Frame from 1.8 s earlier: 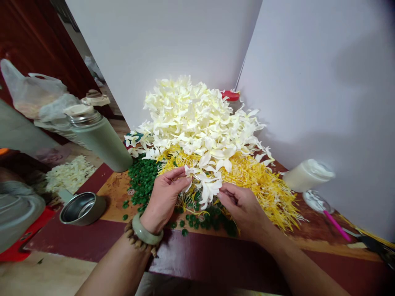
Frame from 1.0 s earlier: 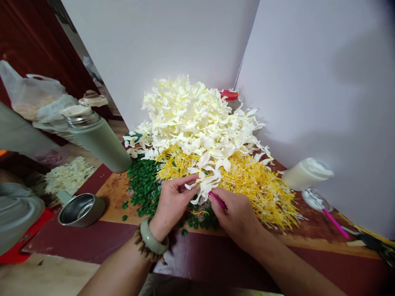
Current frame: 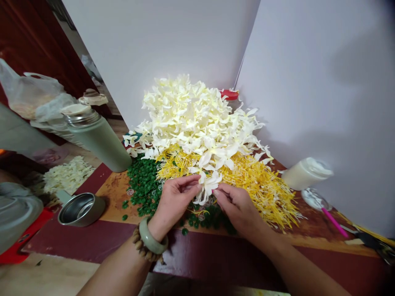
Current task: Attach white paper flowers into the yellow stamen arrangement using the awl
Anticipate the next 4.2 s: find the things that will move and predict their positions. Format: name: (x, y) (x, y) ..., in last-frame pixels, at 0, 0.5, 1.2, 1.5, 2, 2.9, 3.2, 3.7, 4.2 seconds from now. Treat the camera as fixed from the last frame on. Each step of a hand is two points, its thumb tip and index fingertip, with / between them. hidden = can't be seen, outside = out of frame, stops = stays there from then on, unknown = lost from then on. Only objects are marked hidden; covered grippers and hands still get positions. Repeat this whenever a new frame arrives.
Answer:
layered white paper flower: (208, 185) (208, 186) (206, 190) (208, 188) (208, 188) (212, 186) (212, 185) (213, 194) (214, 188)
left hand: (204, 187)/(202, 177) (207, 188)/(205, 180) (205, 186)/(204, 180) (206, 186)/(205, 181) (206, 188)/(210, 177) (207, 195)/(212, 176) (205, 191)/(212, 175) (211, 186)/(214, 175) (215, 188)/(221, 182)
right hand: (215, 191)/(221, 205) (215, 189)/(223, 206) (216, 195)/(203, 185) (222, 188)/(212, 183) (220, 189)/(212, 182) (219, 189)/(215, 181) (220, 190)/(215, 176) (218, 193)/(214, 184) (215, 191)/(212, 184)

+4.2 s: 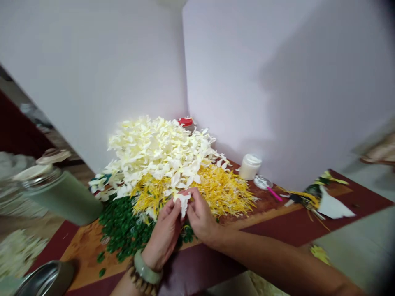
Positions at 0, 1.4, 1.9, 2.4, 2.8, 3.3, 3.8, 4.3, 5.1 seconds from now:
layered white paper flower: (182, 201) hidden hidden (182, 209) (189, 213) stops
pink-handled glue applicator: (275, 194) (280, 188) (288, 189) (293, 190) (226, 205) (210, 209) (210, 209) (214, 205) (201, 221)
right hand: (184, 203)/(180, 198) (286, 189)/(278, 190) (291, 191)/(284, 190) (289, 189)/(284, 188) (228, 205)/(222, 204) (212, 213)/(204, 211) (215, 213)/(205, 211) (217, 209)/(209, 207) (213, 242)/(201, 230)

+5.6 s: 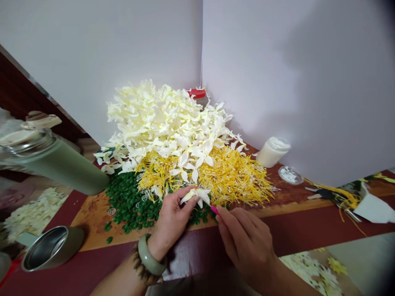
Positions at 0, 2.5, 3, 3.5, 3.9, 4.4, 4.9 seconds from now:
layered white paper flower: (197, 196) (188, 187) (176, 180) (173, 180) (175, 180) (189, 195) (189, 195)
pink-handled glue applicator: (215, 210) (320, 189) (294, 194) stops
white paper petal piece: hidden hidden hidden (203, 155) (197, 160) (191, 165) (185, 171)
left hand: (198, 196)/(199, 187) (192, 189)/(190, 190) (180, 185)/(179, 189) (177, 182)/(176, 189) (178, 183)/(179, 189) (190, 194)/(193, 199) (191, 193)/(194, 200)
right hand: (221, 222)/(213, 212) (311, 186)/(310, 188) (283, 181)/(281, 180) (220, 176)/(214, 177) (199, 163)/(200, 161) (205, 160)/(204, 163) (202, 166)/(201, 170)

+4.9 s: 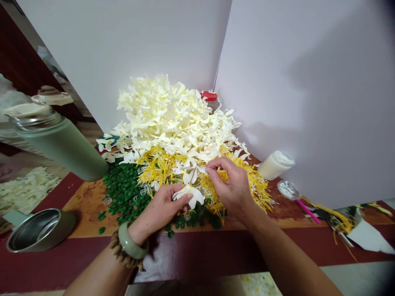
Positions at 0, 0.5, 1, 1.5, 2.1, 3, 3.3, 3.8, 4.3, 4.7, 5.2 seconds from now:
layered white paper flower: (191, 196) (188, 193) (180, 188) (186, 191) (191, 199) (187, 190) (189, 192) (187, 190) (180, 185) (181, 187) (180, 182)
white paper petal piece: (193, 171) (184, 179) (180, 183) (187, 186) (191, 195) (184, 181) (189, 184) (183, 180) (179, 180) (180, 186) (180, 180)
left hand: (194, 194)/(194, 202) (191, 192)/(189, 201) (188, 189)/(186, 172) (192, 191)/(194, 182) (193, 203)/(197, 189) (191, 192)/(189, 178) (194, 196)/(190, 177) (194, 195)/(191, 175) (191, 193)/(183, 170) (191, 192)/(189, 175) (186, 186)/(188, 177)
right hand: (211, 168)/(208, 173) (199, 181)/(196, 185) (191, 192)/(189, 196) (199, 183)/(196, 188) (205, 187)/(196, 190) (202, 184)/(195, 186) (198, 184)/(194, 190) (196, 187)/(190, 192) (189, 195)/(185, 199) (195, 190)/(187, 193) (196, 189)/(194, 172)

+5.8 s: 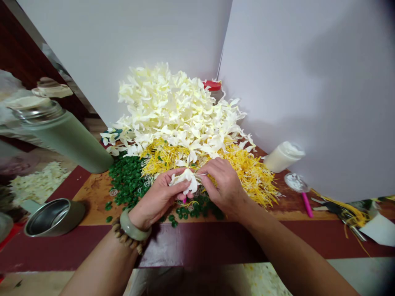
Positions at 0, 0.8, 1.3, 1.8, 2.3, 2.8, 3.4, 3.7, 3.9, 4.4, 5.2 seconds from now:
layered white paper flower: (186, 180) (183, 177) (180, 178) (184, 184) (194, 177) (186, 181) (192, 184) (191, 182) (191, 183) (193, 184) (192, 180)
pink-handled awl: (185, 201) hidden hidden hidden (194, 192) (182, 203) (200, 198) (193, 197) (191, 197) (194, 190) (192, 188)
white paper petal piece: (188, 178) (183, 175) (180, 176) hidden hidden hidden hidden hidden hidden hidden hidden
left hand: (192, 182)/(195, 176) (191, 181)/(188, 168) (191, 182)/(188, 169) (196, 196)/(196, 173) (191, 181)/(189, 165) (190, 180)/(188, 184) (196, 183)/(195, 178) (199, 187)/(197, 180) (199, 186)/(198, 186) (201, 201)/(201, 191) (199, 199)/(199, 187)
right hand: (203, 175)/(199, 180) (198, 183)/(188, 174) (191, 186)/(187, 184) (194, 185)/(188, 183) (203, 171)/(200, 179) (191, 186)/(191, 185) (198, 175)/(204, 185) (199, 174)/(207, 187) (199, 174)/(205, 187) (201, 172)/(203, 182) (202, 172)/(200, 177)

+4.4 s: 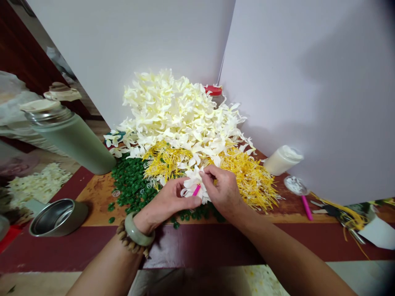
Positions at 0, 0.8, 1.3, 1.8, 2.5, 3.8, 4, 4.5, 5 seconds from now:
layered white paper flower: (196, 185) (195, 182) (189, 173) (189, 174) (195, 188) (186, 172) (188, 171) (199, 167) (197, 171)
pink-handled awl: (196, 191) (195, 189) (188, 177) (196, 185) (200, 200) (191, 176) (192, 177) (222, 166) (218, 173)
left hand: (204, 201)/(204, 192) (202, 199)/(201, 188) (193, 184)/(193, 174) (191, 176)/(192, 180) (202, 187)/(200, 195) (193, 178)/(195, 183) (197, 182)/(192, 189) (190, 188)/(186, 177) (182, 208)/(178, 205)
right hand: (203, 173)/(205, 183) (204, 174)/(202, 179) (201, 181)/(198, 170) (196, 190)/(192, 188) (200, 177)/(202, 183) (197, 185)/(193, 186) (196, 183)/(194, 187) (212, 166)/(210, 169) (208, 174)/(206, 175)

